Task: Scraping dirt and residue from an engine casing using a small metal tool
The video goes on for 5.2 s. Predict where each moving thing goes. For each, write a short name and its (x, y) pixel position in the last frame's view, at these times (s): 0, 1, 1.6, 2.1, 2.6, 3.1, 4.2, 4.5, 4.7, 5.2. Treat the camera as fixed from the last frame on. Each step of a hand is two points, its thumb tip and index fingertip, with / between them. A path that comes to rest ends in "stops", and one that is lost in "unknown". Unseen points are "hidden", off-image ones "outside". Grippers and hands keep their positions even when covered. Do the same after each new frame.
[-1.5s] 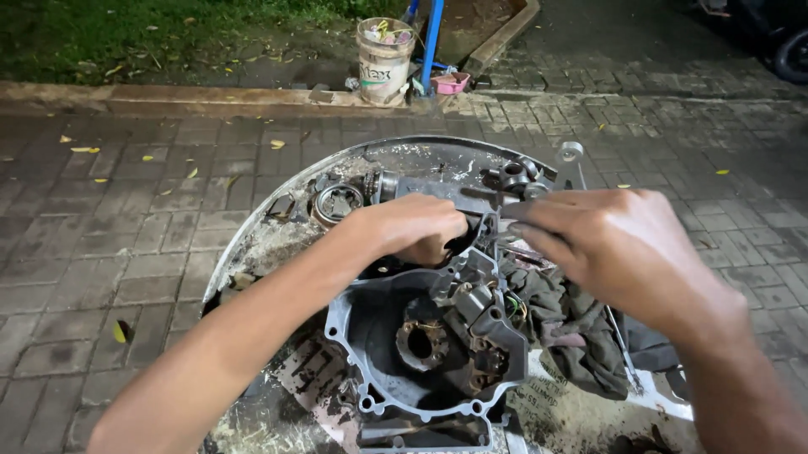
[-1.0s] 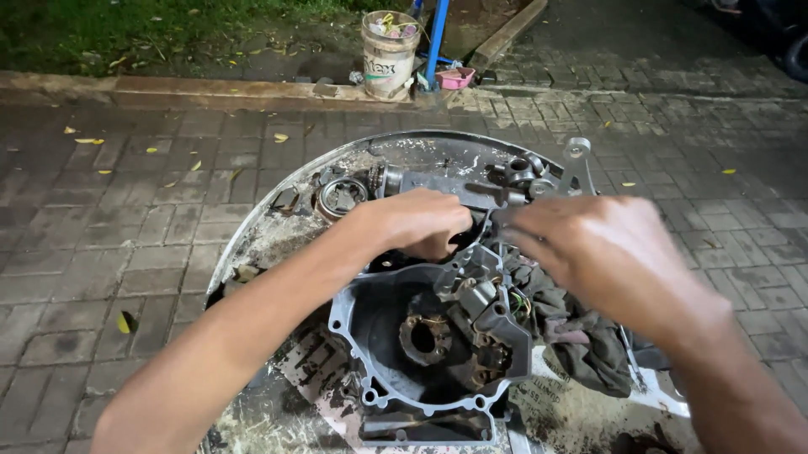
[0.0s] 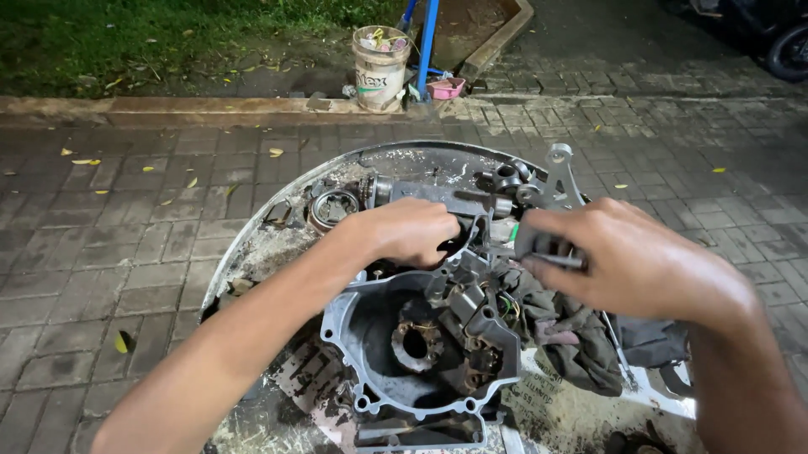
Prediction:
thin metal scraping tool: (553, 259) (519, 257) (547, 251) (578, 235) (552, 238) (554, 272) (605, 262) (561, 274) (576, 267) (576, 266)
right hand: (527, 270)/(530, 266) (505, 261)/(507, 253) (535, 262)/(530, 242) (556, 249)/(540, 227) (536, 255)/(532, 245) (504, 259)/(513, 258) (536, 236)/(533, 236) (504, 248)/(504, 242) (518, 248)/(515, 247) (515, 249)/(513, 245)

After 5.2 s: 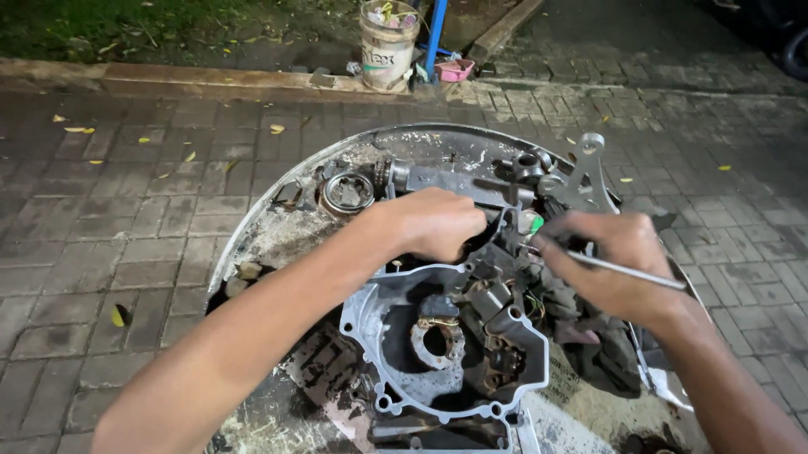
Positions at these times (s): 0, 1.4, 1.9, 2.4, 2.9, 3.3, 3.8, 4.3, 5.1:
thin metal scraping tool: (609, 265) (616, 254) (604, 251) (610, 245) (632, 239) (633, 243) (633, 252) (622, 271) (577, 289)
left hand: (435, 238)/(445, 250) (444, 252)/(444, 251) (442, 249)/(444, 247) (443, 248)/(443, 248) (439, 249)/(438, 249) (440, 248)/(443, 248) (437, 246)/(451, 251) (441, 248)/(441, 246) (449, 249)/(448, 244)
right hand: (543, 244)/(540, 240) (542, 235)/(542, 200) (543, 223)/(534, 215) (556, 211)/(546, 207) (570, 208)/(561, 201) (575, 197)/(570, 187) (574, 214)/(568, 206) (563, 236)/(560, 224) (537, 247)/(538, 245)

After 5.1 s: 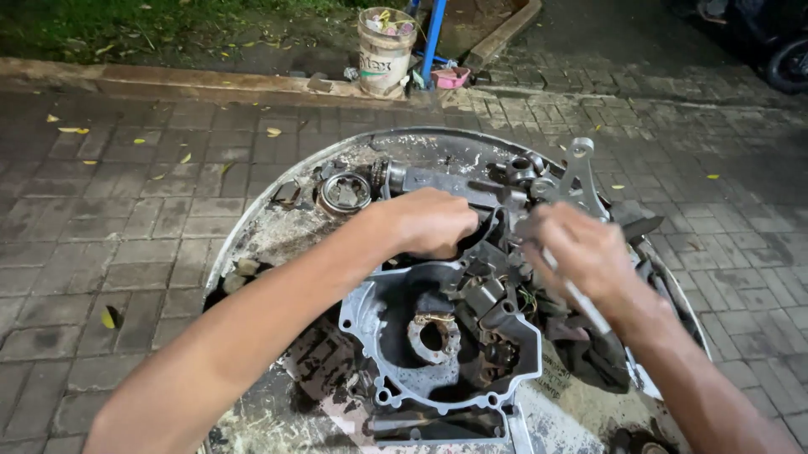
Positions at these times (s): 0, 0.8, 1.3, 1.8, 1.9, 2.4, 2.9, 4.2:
thin metal scraping tool: (568, 285) (574, 273) (594, 255) (583, 265) (585, 266) (593, 265) (583, 269) (575, 275)
right hand: (529, 245)/(530, 242) (524, 237)/(523, 228) (539, 207)/(550, 203) (537, 226)/(535, 225) (536, 227)/(533, 228) (545, 226)/(539, 228) (540, 231)/(531, 240) (529, 247)/(521, 258)

